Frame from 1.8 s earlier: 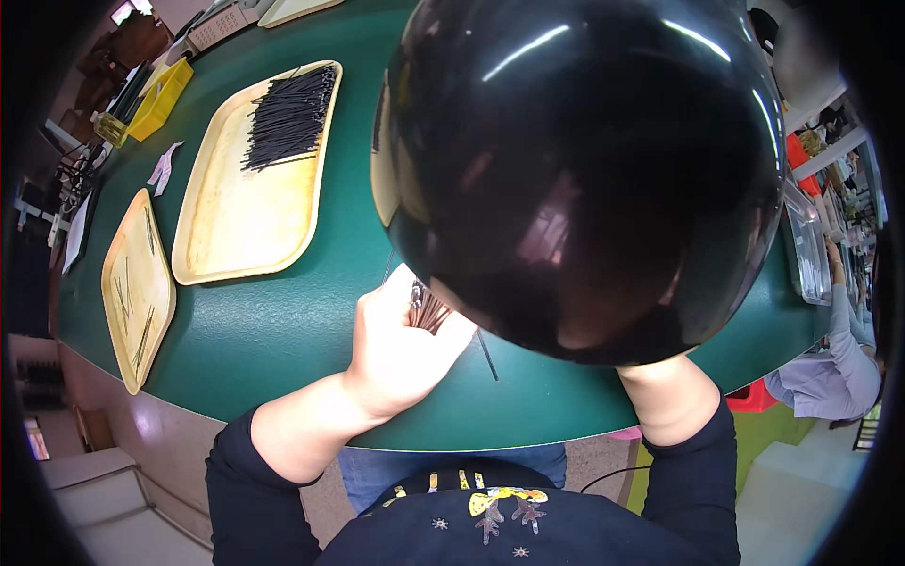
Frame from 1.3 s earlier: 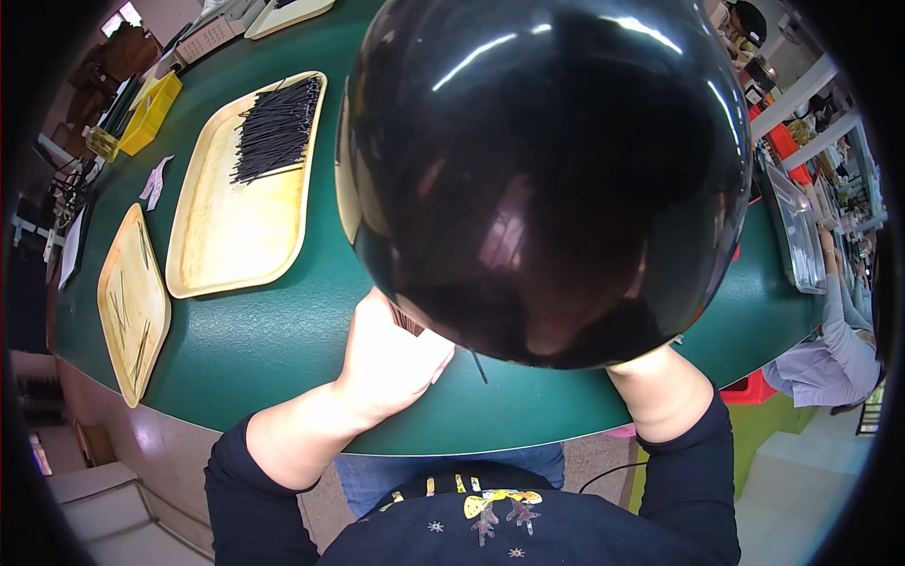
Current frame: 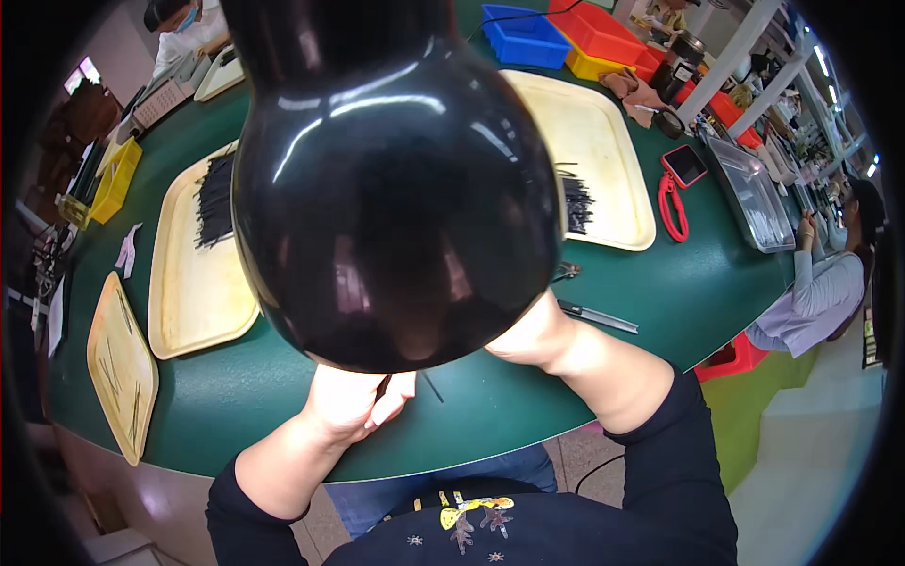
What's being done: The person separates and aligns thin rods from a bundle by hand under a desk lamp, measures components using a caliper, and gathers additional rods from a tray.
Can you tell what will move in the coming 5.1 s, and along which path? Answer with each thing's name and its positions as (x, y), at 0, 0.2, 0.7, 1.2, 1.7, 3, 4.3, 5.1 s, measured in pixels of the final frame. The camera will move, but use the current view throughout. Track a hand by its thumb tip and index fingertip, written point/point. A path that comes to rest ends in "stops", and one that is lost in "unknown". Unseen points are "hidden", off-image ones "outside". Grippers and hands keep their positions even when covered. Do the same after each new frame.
small flat metal tool: hidden hidden (405, 301) (395, 291) (394, 284) (420, 248) (408, 260) (457, 206)
left hand: (389, 330)/(414, 347) (390, 323)/(408, 341) (350, 305)/(371, 326) (343, 301)/(364, 321) (358, 306)/(380, 313) (360, 313)/(381, 335) (349, 299)/(361, 314) (374, 317)/(379, 328)
right hand: (433, 293)/(427, 295) (442, 293)/(427, 274) (411, 294)/(397, 270) (400, 273)/(376, 259) (381, 285)/(374, 307) (415, 249)/(398, 270) (385, 279)/(372, 277) (464, 213)/(471, 197)

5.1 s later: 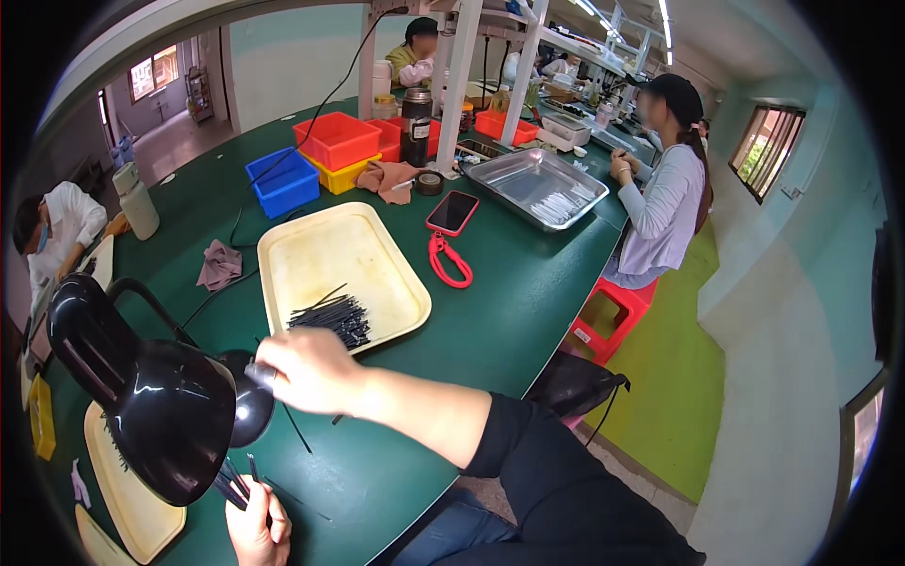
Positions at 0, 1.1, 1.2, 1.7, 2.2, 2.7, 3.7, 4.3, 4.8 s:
bundle of thin black rods: (236, 490) hidden hidden hidden (259, 497) (270, 496) (261, 499) stops
left hand: (250, 479)/(259, 485) (284, 495)/(287, 495) (289, 497)/(290, 500) (296, 498)/(294, 517) (286, 487)/(305, 510) (295, 488)/(322, 510) (291, 490)/(297, 510) (287, 492)/(284, 488) (291, 496)/(304, 508)
right hand: (268, 377)/(267, 363) (277, 461)/(243, 411) (281, 468)/(242, 419) unknown

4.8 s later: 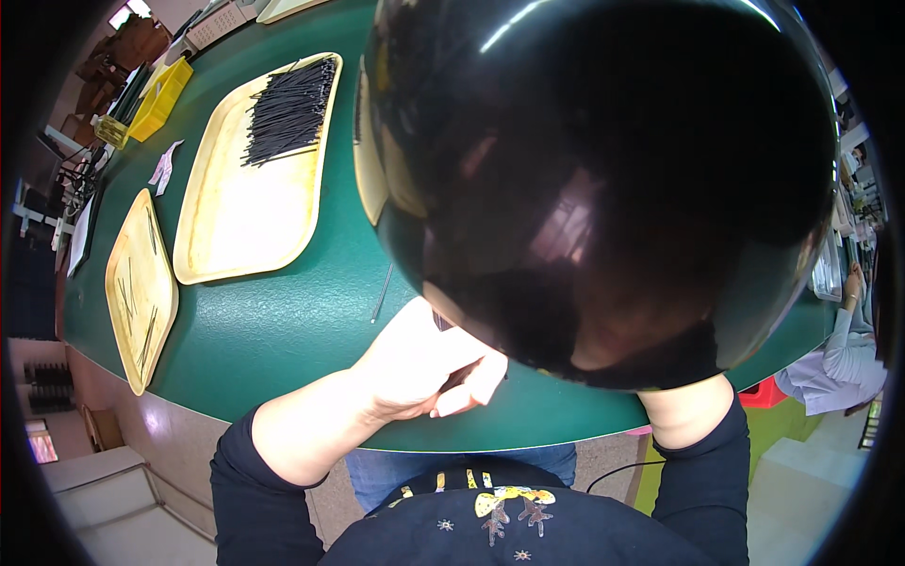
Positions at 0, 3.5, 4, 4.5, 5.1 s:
bundle of thin black rods: (441, 321) (429, 318) (433, 318) (436, 318) (473, 310)
left hand: (486, 338)/(491, 365) (482, 330)/(467, 361) (481, 348)/(449, 368) (481, 333)/(476, 373) (491, 313)/(486, 335)

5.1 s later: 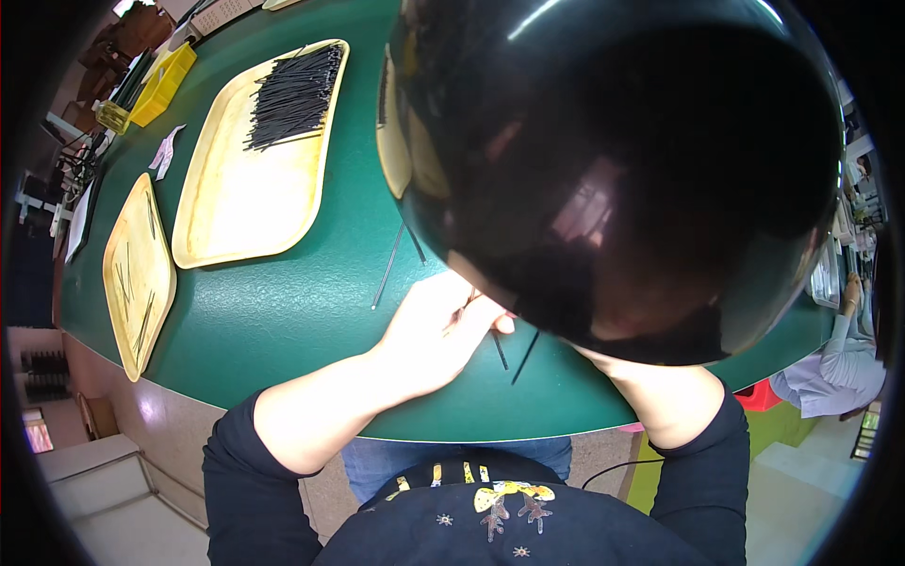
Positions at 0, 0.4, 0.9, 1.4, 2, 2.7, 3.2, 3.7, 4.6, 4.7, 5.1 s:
bundle of thin black rods: (474, 296) (458, 305) (459, 303) (450, 290) (480, 326) (468, 292) (453, 283) (459, 295) (454, 298) (453, 297) (461, 305)
left hand: (492, 300)/(487, 321) (512, 320)/(502, 341) (522, 328)/(518, 340) (496, 288)/(509, 324) (536, 326)/(531, 326) (502, 297)/(488, 300) (498, 294)/(489, 300) (505, 298)/(492, 304) (491, 302)/(478, 307) (491, 304)/(481, 309) (501, 305)/(490, 310)

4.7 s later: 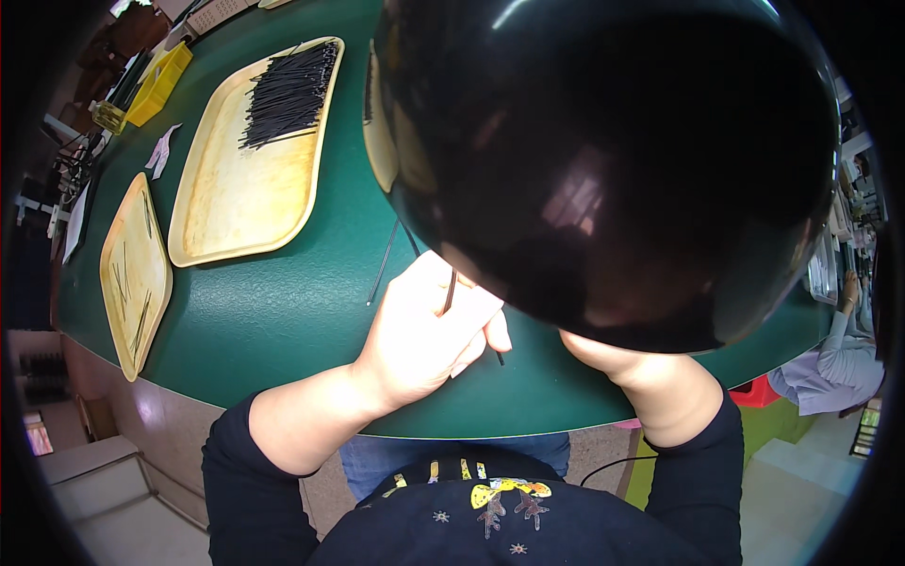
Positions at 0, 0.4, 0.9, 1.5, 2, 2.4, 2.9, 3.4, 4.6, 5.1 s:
bundle of thin black rods: (451, 291) (459, 300) (448, 288) (458, 290) (442, 283) (441, 288) (497, 335) hidden (572, 300) hidden
left hand: (490, 299)/(479, 304) (499, 300)/(489, 305) (485, 289)/(477, 304) (502, 288)/(504, 315) (482, 281)/(497, 305) (485, 291)/(496, 343) (496, 291)/(525, 324) (498, 307)/(496, 324) (511, 301)/(518, 310) (519, 309)/(516, 318)
right hand: (522, 291)/(534, 250) (522, 308)/(524, 272) (532, 277)/(534, 232) (527, 291)/(517, 266) (517, 277)/(517, 237) (521, 286)/(518, 253) unknown

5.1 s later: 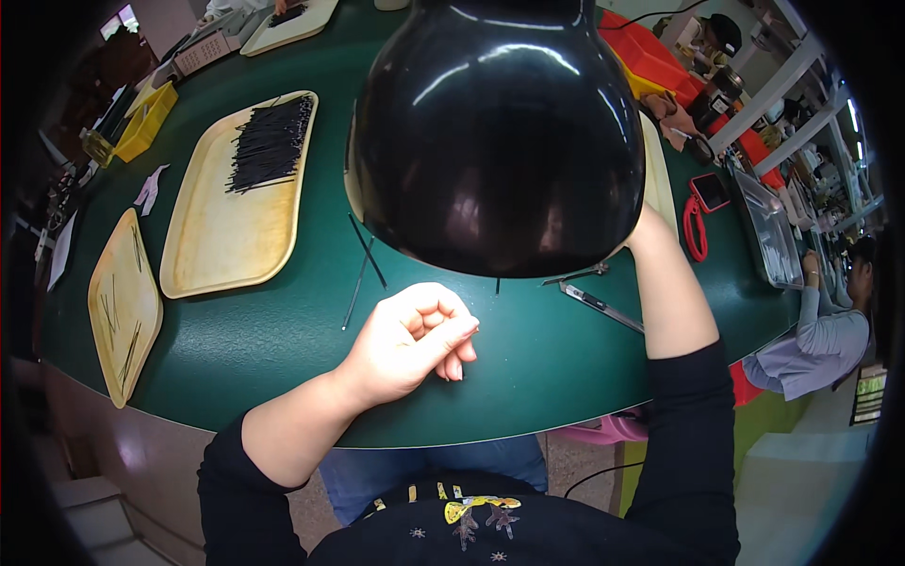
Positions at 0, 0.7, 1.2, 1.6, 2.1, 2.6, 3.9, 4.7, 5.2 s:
bundle of thin black rods: hidden hidden hidden hidden hidden (265, 117) (297, 276) (416, 302) (401, 313)
small flat metal tool: hidden hidden hidden (532, 282) (521, 281) (511, 279) (507, 288) hidden hidden
left hand: (470, 321)/(469, 330) (451, 304)/(448, 311) (287, 239)/(282, 225) (276, 134)/(262, 102) (272, 168)/(277, 113) (272, 167)/(281, 133) (357, 271)/(342, 259) (474, 314)/(476, 304) (456, 324)/(454, 321)
right hand: (563, 185)/(570, 160) (576, 192)/(566, 178) (564, 142)/(556, 120) (527, 275)/(521, 239) (524, 238)/(491, 199) (510, 278)/(494, 236) (500, 284)/(479, 267) (515, 260)/(497, 275) (508, 293)/(500, 246)

